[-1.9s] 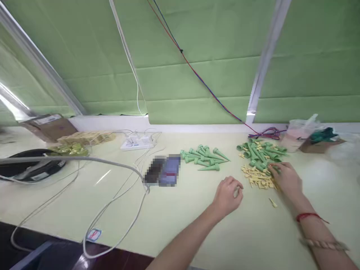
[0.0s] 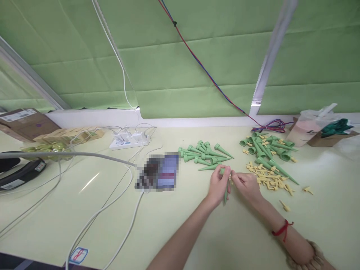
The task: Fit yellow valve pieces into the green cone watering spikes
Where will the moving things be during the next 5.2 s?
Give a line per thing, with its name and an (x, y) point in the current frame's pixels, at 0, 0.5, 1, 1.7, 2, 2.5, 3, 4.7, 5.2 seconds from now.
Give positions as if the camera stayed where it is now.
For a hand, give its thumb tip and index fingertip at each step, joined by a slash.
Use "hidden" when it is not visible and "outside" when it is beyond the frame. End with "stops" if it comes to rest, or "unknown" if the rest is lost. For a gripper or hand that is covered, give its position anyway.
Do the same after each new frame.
green cone watering spike: (224, 184) (219, 174) (217, 171) (222, 169) (222, 169) (220, 169) (215, 170) (221, 180) (219, 181)
left hand: (230, 168)/(230, 172) (223, 164)/(226, 170) (222, 165)/(224, 169) (228, 166)/(223, 174) (229, 170)/(224, 178) (229, 173)/(221, 181) (224, 164)/(223, 166) (226, 167)/(226, 181) (219, 164)/(221, 181)
right hand: (231, 172)/(237, 190) (226, 173)/(231, 187) (227, 174)/(234, 185) (229, 171)/(234, 185) (228, 172)/(229, 186) (225, 177)/(231, 191) (227, 173)/(232, 186) (227, 174)/(231, 188) (229, 171)/(231, 183)

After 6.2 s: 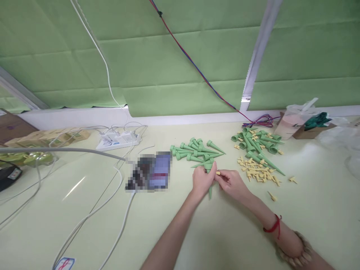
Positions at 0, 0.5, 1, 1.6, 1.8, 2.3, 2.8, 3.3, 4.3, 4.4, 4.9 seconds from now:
green cone watering spike: (209, 175) (210, 176) (208, 167) (209, 170) (210, 173) (215, 170) (207, 177) (200, 163) (219, 173) (219, 173) (214, 164)
small yellow valve piece: (218, 173) (213, 172) (216, 171) (219, 176) hidden hidden hidden hidden (224, 166) stops
left hand: (215, 163)/(210, 180) (209, 158)/(213, 166) (216, 159)/(215, 164) (217, 162)/(215, 168) (216, 167)/(217, 172) (227, 165)/(222, 179) (215, 171)/(212, 170) (209, 156)/(209, 164) (228, 170)/(224, 161) (229, 171)/(224, 159) (225, 164)/(216, 151)
right hand: (215, 175)/(221, 185) (217, 170)/(221, 183) (217, 168)/(220, 181) (221, 169)/(222, 185) (223, 172)/(227, 190) (223, 175)/(228, 187) (215, 167)/(222, 186) (210, 162)/(217, 177) (227, 166)/(224, 167) (227, 165)/(225, 165) (229, 163)/(223, 164)

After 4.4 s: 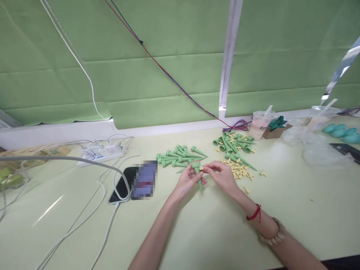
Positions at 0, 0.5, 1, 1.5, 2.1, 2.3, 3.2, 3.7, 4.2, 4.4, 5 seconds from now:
green cone watering spike: (199, 175) (193, 167) (192, 167) (192, 167) (202, 171) (202, 169) (201, 180) (204, 180) (203, 183) (204, 181) (206, 182)
small yellow valve piece: (201, 168) (202, 168) (200, 170) (200, 173) (207, 169) (208, 169) (206, 179) (206, 179) (207, 180) (207, 180) (207, 176)
left hand: (205, 172)/(203, 163) (202, 166)/(196, 155) (200, 166)/(196, 159) (197, 163)/(197, 165) (199, 166)/(199, 156) (205, 172)/(205, 161) (206, 171)/(206, 183) (209, 170)/(211, 179) (209, 175)/(209, 186) (208, 173)/(206, 184) (212, 174)/(211, 183)
right hand: (205, 168)/(204, 168) (205, 165)/(202, 167) (203, 171)/(202, 174) (206, 168)/(208, 181) (210, 162)/(216, 174) (207, 163)/(214, 172) (206, 170)/(209, 185) (208, 170)/(216, 184) (211, 174)/(218, 187) (210, 172)/(217, 184) (214, 173)/(220, 188)

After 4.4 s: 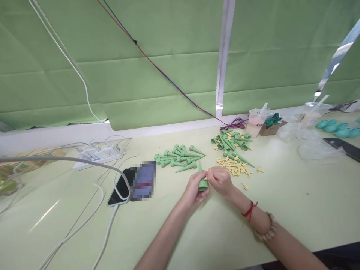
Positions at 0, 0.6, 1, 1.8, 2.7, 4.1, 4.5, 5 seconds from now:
green cone watering spike: (202, 180) (204, 180) (196, 171) (198, 173) (197, 169) (196, 173) (195, 173) (197, 177)
small yellow valve piece: (206, 178) (205, 174) (205, 172) (203, 168) (201, 173) (200, 179) (200, 177) (203, 180)
left hand: (207, 172)/(205, 182) (210, 172)/(210, 182) (204, 168)/(204, 174) (194, 163)/(193, 157) (198, 166)/(199, 165) (198, 168)/(200, 169) (197, 164)/(199, 165) (199, 168)/(201, 169)
right hand: (208, 170)/(216, 182) (212, 172)/(219, 186) (211, 160)/(212, 170) (203, 169)/(201, 165) (203, 171)/(199, 173) (201, 178)/(198, 178) (200, 172)/(200, 173) (203, 180)/(200, 180)

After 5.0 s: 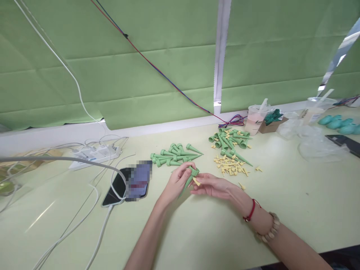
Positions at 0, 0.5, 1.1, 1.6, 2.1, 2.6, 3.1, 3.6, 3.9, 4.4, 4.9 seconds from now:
green cone watering spike: (190, 178) (192, 172) (192, 170) (193, 172) stops
small yellow valve piece: (196, 181) (196, 175) (196, 174) (197, 177) (194, 176) (197, 175) (196, 176) (193, 178) (197, 175) (197, 176) (195, 180)
right hand: (196, 182)/(193, 182) (193, 181)/(194, 170) (195, 175)/(198, 178) (193, 179)/(196, 179) (195, 174)/(193, 179) (194, 175)/(196, 173) (195, 177)/(198, 179) (194, 178)/(197, 176) (193, 176)/(197, 175) (194, 178)/(199, 180) (196, 179)/(195, 178)

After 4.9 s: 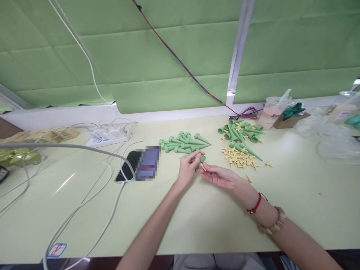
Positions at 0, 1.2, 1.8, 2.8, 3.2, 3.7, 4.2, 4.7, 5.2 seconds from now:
green cone watering spike: (201, 160) (201, 158) (200, 159) (202, 159) (201, 159) (202, 160) (196, 160) (184, 159) (184, 159)
small yellow valve piece: (202, 167) (204, 164) (204, 163) (206, 164) (206, 164) (207, 167) (214, 158) (207, 158) (206, 157)
left hand: (202, 154)/(205, 155) (200, 152)/(203, 153) (199, 151)/(202, 152) (202, 156)/(203, 156) (202, 155)/(204, 156) (205, 156)/(206, 157) (203, 163)/(202, 155) (208, 157)/(213, 154) (210, 159)/(213, 158)
right hand: (204, 166)/(202, 164) (204, 162)/(203, 164) (204, 161)/(201, 162) (202, 164)/(201, 166) (201, 166)/(203, 166) (206, 170)/(207, 171) (211, 159)/(210, 156) (205, 161)/(206, 158) (208, 156)/(209, 171)

